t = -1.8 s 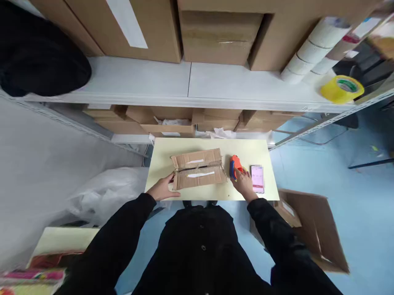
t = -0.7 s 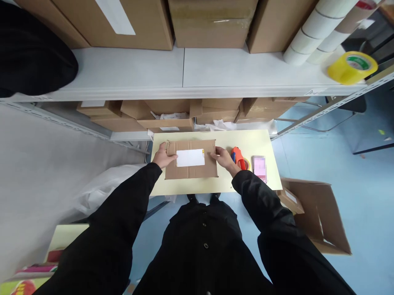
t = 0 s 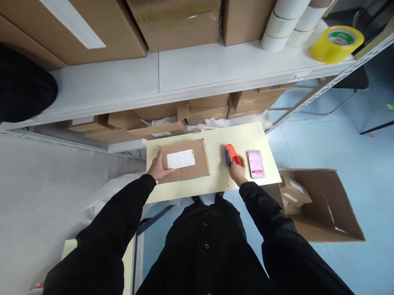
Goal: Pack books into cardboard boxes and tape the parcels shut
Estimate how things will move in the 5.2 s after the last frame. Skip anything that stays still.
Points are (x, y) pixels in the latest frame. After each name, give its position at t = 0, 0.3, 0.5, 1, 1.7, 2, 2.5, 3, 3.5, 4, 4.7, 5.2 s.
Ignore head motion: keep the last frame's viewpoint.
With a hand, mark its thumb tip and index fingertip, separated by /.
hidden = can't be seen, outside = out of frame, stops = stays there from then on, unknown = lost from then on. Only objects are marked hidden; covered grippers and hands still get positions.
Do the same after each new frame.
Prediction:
small cardboard box with white label: (185, 160) (186, 159) (190, 162) (190, 162) (190, 162) (190, 162) (190, 162) (190, 162) (191, 163) (200, 155) (174, 171) (174, 164)
blue and orange tape dispenser: (233, 157) (231, 158) (233, 163) (234, 165) (237, 162) (241, 164) (235, 163) (234, 174) (231, 175) (231, 176) (228, 166) (224, 154)
left hand: (173, 171)/(161, 151) (182, 161)/(175, 145) (212, 151)/(209, 145) (229, 152)/(225, 154) (214, 149)/(215, 146) (228, 150)/(222, 153) (221, 155)/(217, 154) (208, 155)/(208, 152) (203, 155)/(206, 153) (209, 155)/(214, 148) (187, 158)/(184, 150) (195, 142)/(197, 143)
right hand: (229, 167)/(231, 163) (235, 166)/(235, 169) (241, 172)/(241, 175) (241, 175)/(239, 179) (241, 166)/(235, 174) (244, 170)/(239, 178) (239, 169)/(234, 177) (235, 176)/(233, 184) (229, 176)/(228, 183) (232, 175)/(228, 180) (232, 159)/(229, 164) (230, 149)/(228, 155)

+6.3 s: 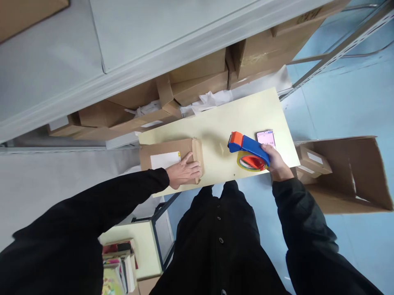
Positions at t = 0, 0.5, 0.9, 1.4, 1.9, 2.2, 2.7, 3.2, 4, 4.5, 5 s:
small cardboard box with white label: (171, 163) (183, 168) (183, 168) (183, 168) (183, 168) (207, 172) (198, 168) (193, 165) (172, 166) (166, 170) (163, 170)
blue and orange tape dispenser: (249, 151) (251, 160) (249, 166) (230, 179) (225, 185) (220, 183) (218, 184) (220, 183) (227, 169) (224, 166) (231, 158)
left hand: (183, 185)/(198, 178) (221, 157)/(233, 154) (213, 161)/(214, 156) (205, 158)/(204, 156) (202, 152)/(202, 151) (202, 157)/(203, 149) (199, 156)/(202, 146) (186, 159)/(206, 141) (182, 163)/(199, 148) (175, 163)/(183, 145) (190, 144)/(193, 140)
right hand: (261, 145)/(260, 154) (262, 153)/(258, 160) (259, 163)/(259, 171) (239, 174)/(234, 180) (232, 178)/(228, 181) (227, 177)/(223, 179) (225, 177)/(220, 179) (227, 176)/(222, 177) (234, 160)/(229, 164) (231, 156)/(228, 161) (237, 148)/(235, 154)

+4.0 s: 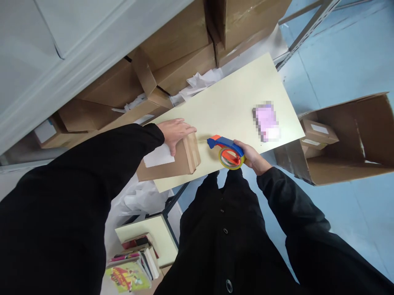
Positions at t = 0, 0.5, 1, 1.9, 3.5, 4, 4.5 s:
small cardboard box with white label: (167, 156) (163, 161) (159, 162) (164, 162) (166, 161) hidden hidden
blue and orange tape dispenser: (227, 152) (224, 149) (229, 138) (233, 140) (215, 152) (215, 154) (216, 145)
left hand: (180, 153)/(195, 135) (172, 154)/(178, 134) (184, 131)/(187, 127) (194, 141)/(196, 142) (183, 140)/(189, 132) unknown
right hand: (233, 141)/(229, 146) (229, 138)/(227, 143) (235, 126)/(234, 133) (241, 129)/(246, 139) (219, 143)/(217, 147) (219, 145)/(217, 148) (220, 133)/(216, 140)

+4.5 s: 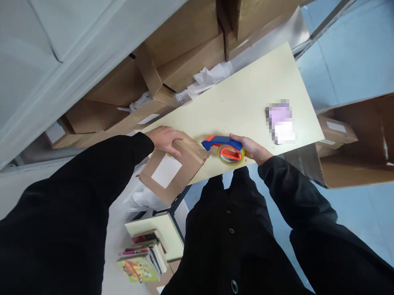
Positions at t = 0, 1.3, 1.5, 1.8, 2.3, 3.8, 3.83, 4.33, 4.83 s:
small cardboard box with white label: hidden (179, 160) (179, 160) (178, 160) (166, 167) (169, 169) stops
blue and orange tape dispenser: (225, 148) (251, 155) (253, 148) (253, 146) (247, 150) (234, 159) (233, 159) (232, 150) (239, 149)
right hand: (229, 136)/(226, 143) (252, 140)/(250, 146) (259, 136)/(257, 143) (262, 133)/(261, 140) (262, 151)/(267, 158) (246, 159)/(254, 164) (246, 158)/(254, 163) (247, 150)/(255, 154) (254, 147)/(253, 153)

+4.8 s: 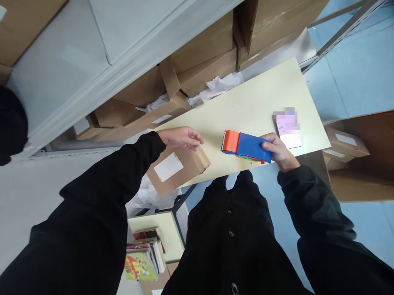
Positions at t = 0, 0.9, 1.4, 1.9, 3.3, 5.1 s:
small cardboard box with white label: (176, 166) (176, 166) (176, 165) (175, 164) (190, 157) (193, 153)
blue and orange tape dispenser: (246, 147) (238, 169) (231, 174) (225, 182) hidden (240, 168)
left hand: (201, 146)/(201, 144) (195, 137)/(196, 130) unknown
right hand: (260, 145)/(259, 152) (244, 162)/(242, 172) (236, 167)/(233, 177) (229, 173)/(227, 179) unknown

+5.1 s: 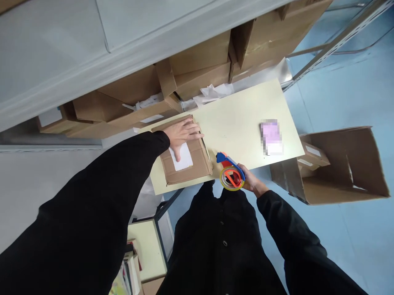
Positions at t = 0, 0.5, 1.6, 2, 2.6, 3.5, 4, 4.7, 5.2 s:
small cardboard box with white label: (185, 154) (182, 155) (186, 165) (185, 158) (182, 167) (183, 162) (175, 155) (179, 161) (180, 162)
blue and orange tape dispenser: (230, 171) (235, 163) (235, 152) (243, 161) (211, 143) (245, 154) (223, 155) (222, 144) (243, 159)
left hand: (185, 159)/(201, 138) (184, 158)/(178, 127) (198, 158)/(197, 137) (191, 139)/(180, 127) (180, 167)/(177, 138) (180, 159)/(180, 134) (171, 155)/(153, 142) (192, 159)/(198, 138) (192, 157)/(195, 134)
right hand: (238, 166)/(232, 173) (239, 155)/(234, 161) (237, 141)/(235, 148) (246, 151)/(243, 159) (212, 131)/(213, 137) (246, 142)/(246, 148) (226, 143)/(226, 149) (222, 133)/(222, 138) (244, 147)/(244, 152)

